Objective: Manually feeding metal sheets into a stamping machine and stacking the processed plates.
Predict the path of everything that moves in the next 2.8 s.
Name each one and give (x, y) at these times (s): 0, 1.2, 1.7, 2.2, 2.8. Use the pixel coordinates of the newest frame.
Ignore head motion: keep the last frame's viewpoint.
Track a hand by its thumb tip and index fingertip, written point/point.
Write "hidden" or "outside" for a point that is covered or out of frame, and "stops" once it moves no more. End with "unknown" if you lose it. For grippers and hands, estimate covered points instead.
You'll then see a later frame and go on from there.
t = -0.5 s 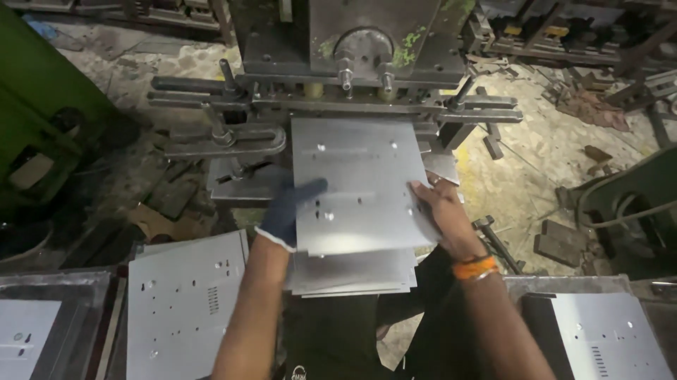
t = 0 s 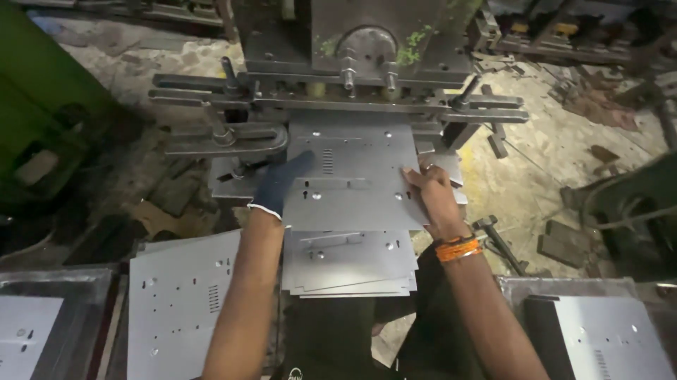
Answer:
perforated metal sheet: (353, 172) (344, 232) stops
perforated metal sheet: (185, 306) (190, 323) (188, 318) (283, 285) (354, 178)
left hand: (305, 156)/(311, 150) (158, 291)/(124, 295) (166, 332)/(143, 327) (232, 297)/(228, 274) (308, 168)/(307, 159)
right hand: (406, 169)/(406, 167) (259, 319)/(253, 285) (215, 360)/(223, 327) (357, 293)/(365, 276) (408, 177)/(401, 174)

